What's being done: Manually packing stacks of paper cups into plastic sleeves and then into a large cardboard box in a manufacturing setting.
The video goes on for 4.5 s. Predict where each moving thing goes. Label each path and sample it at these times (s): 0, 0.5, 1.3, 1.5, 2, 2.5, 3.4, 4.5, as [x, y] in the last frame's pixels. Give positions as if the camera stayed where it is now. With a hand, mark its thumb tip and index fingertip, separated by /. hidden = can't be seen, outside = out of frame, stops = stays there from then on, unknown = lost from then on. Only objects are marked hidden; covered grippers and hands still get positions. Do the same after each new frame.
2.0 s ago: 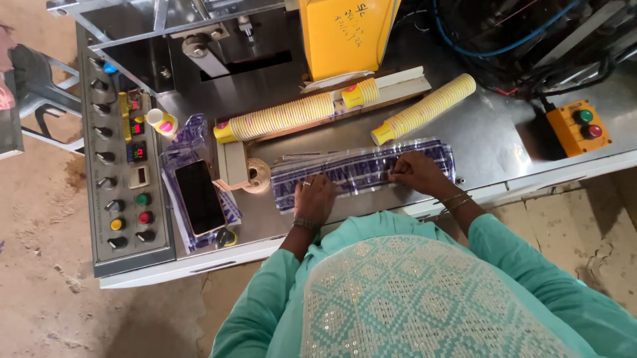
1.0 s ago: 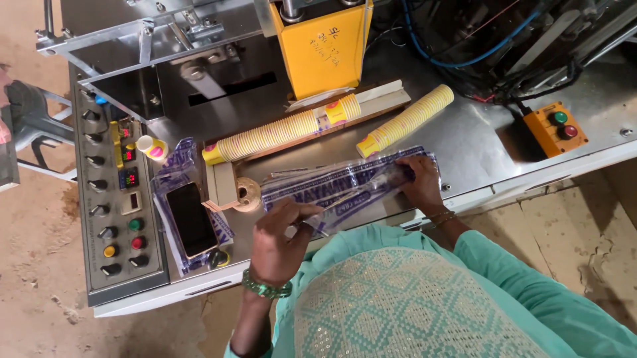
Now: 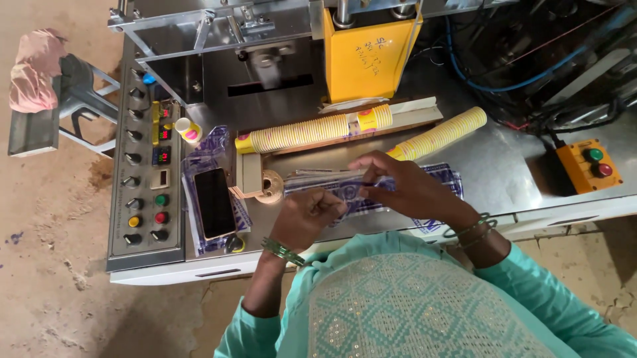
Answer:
clear plastic sleeve with purple print: [383, 204] [380, 212] [367, 214] [362, 202] [322, 171] [307, 177] [308, 149] [319, 171]
long stack of yellow paper cups: [293, 133] [293, 133] [293, 133] [293, 133] [293, 133] [292, 139] [357, 179] [352, 212]
left hand: [344, 209]/[339, 207] [358, 199]/[348, 203] [367, 207]/[347, 210] [345, 185]/[335, 182] [297, 151]/[299, 154] [265, 156]/[263, 158] [287, 85]/[284, 83] [367, 230]/[362, 226]
right hand: [359, 196]/[353, 168] [368, 173]/[370, 165] [363, 195]/[367, 192] [374, 186]/[383, 191] [349, 171]/[362, 176] [337, 145]/[326, 120] [335, 146]/[319, 117] [408, 278]/[383, 226]

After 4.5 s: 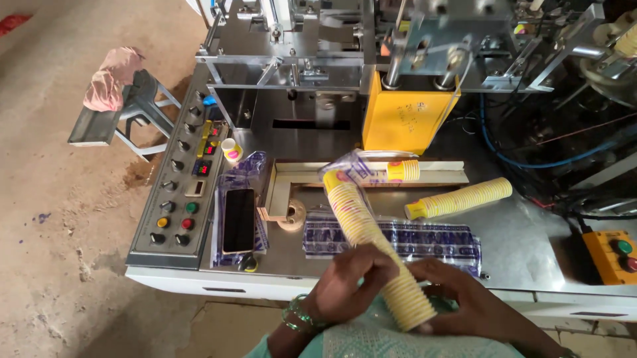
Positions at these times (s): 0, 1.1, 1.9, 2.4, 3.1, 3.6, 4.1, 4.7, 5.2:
clear plastic sleeve with purple print: [353, 204] [385, 212] [386, 200] [384, 222] [375, 247] [378, 245] [390, 241] [431, 226] outside
long stack of yellow paper cups: [376, 249] [378, 197] [392, 208] [388, 228] [369, 260] [371, 257] [381, 255] [427, 229] outside
left hand: [389, 269]/[385, 264] [405, 211]/[401, 184] [385, 199]/[391, 190] [379, 217]/[376, 195] [377, 222]/[385, 216] [382, 222]/[384, 212] [400, 218]/[399, 212] [404, 276]/[393, 230] [232, 326]/[238, 328]
right hand: [422, 327]/[402, 270] [416, 241]/[418, 260] [403, 218]/[396, 214] [436, 197]/[422, 196] [396, 215]/[397, 200] [397, 220]/[399, 205] [419, 206]/[414, 202] [487, 154]/[488, 160] unknown

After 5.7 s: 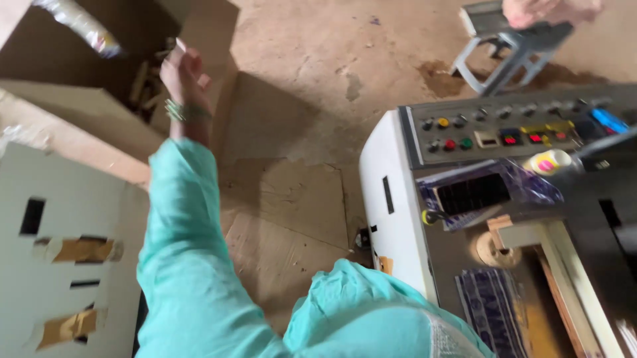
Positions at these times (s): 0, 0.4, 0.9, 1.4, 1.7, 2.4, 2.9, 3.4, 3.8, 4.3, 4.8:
long stack of yellow paper cups: outside outside outside outside outside [597, 311] [594, 306] [605, 310] [599, 307] stops
short stack of yellow paper cups: outside outside outside outside [634, 251] [583, 248] [583, 248] hidden hidden hidden hidden
left hand: [187, 51]/[195, 59] [449, 239]/[451, 236] outside [580, 330]/[610, 304] [565, 264]/[587, 263] [542, 240]/[553, 220] outside outside [500, 354]/[518, 349] [514, 348]/[512, 343] [506, 335]/[512, 336]
right hand: [608, 329]/[636, 319] [587, 356]/[627, 357] outside outside outside outside outside outside outside outside outside

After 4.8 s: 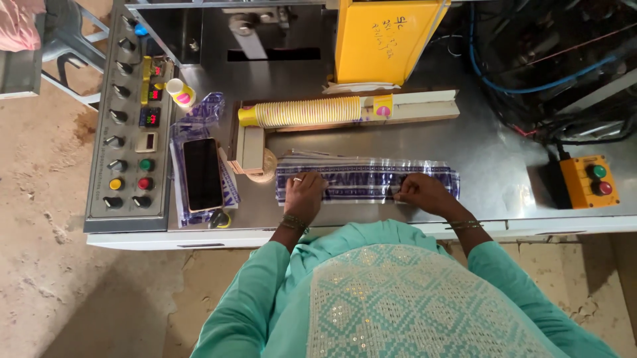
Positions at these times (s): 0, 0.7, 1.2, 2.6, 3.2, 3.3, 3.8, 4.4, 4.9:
clear plastic sleeve with purple print: [366, 182] [363, 183] [387, 169] [347, 187] [400, 180] [399, 177] [391, 177] [378, 201] [365, 196]
left hand: [324, 187]/[325, 182] [330, 174]/[324, 173] [365, 173]/[365, 157] [413, 201]/[436, 151] [332, 168]/[334, 157] [318, 166]/[317, 156] [319, 173]/[313, 171] [351, 188]/[345, 187] [359, 171]/[359, 162]
right hand: [396, 197]/[407, 196] [394, 197]/[405, 196] [402, 183]/[405, 173] [423, 184]/[429, 174] [460, 178]/[461, 168] [465, 179]/[464, 170] [421, 167]/[426, 151] [360, 177]/[364, 163] [368, 170]/[377, 177]

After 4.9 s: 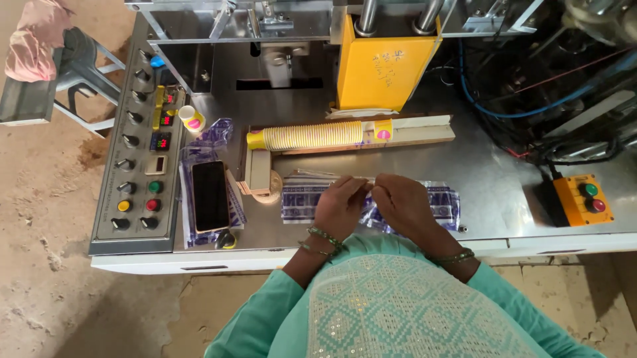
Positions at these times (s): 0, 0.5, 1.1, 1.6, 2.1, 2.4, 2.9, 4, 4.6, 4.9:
long stack of yellow paper cups: [309, 135] [309, 134] [338, 154] [383, 192] [378, 204] [377, 224] [382, 217] [376, 215] [426, 215] [397, 188]
clear plastic sleeve with purple print: [371, 214] [340, 186] [319, 188] [329, 137] [339, 141] [339, 151] [351, 118] [366, 205] [432, 215] [404, 193]
left hand: [366, 189]/[365, 180] [298, 146]/[294, 152] [305, 151]/[302, 150] [322, 75]/[320, 62] [327, 74]/[325, 59] [350, 69]/[343, 57] [351, 69]/[346, 61] [408, 214]/[410, 207] [423, 233]/[421, 187] [403, 189]/[401, 174]
right hand: [375, 187]/[384, 194] [356, 147]/[365, 142] [361, 165]/[366, 142] [369, 153]/[362, 97] [374, 172]/[356, 128] [360, 181]/[348, 135] [361, 177]/[359, 125] [412, 233]/[411, 199] [442, 208]/[423, 208] [430, 219]/[426, 240]

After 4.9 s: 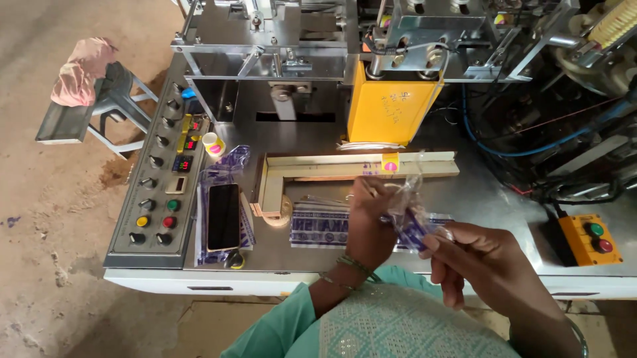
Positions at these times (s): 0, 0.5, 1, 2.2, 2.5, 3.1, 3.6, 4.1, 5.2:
long stack of yellow paper cups: [403, 207] [489, 263] [390, 203] [377, 252] [376, 253] [397, 248] [398, 224] [339, 228] [424, 181]
clear plastic sleeve with purple print: [410, 214] [489, 263] [388, 193] [383, 237] [382, 238] [396, 223] [402, 214] [411, 197] [408, 175]
left hand: [409, 211]/[407, 196] [386, 180]/[400, 178] [401, 196]/[397, 188] [373, 226]/[379, 226] [375, 225]/[382, 225] [390, 221]/[394, 194] [410, 230]/[407, 204] [419, 209]/[411, 190] [388, 178]/[391, 175]
right hand: [435, 239]/[430, 260] [423, 201]/[411, 199] [419, 196]/[412, 197] [399, 216]/[394, 199] [400, 219]/[398, 203] [408, 208]/[409, 196] [421, 210]/[412, 198] [469, 194]/[457, 172] [400, 203]/[396, 197]

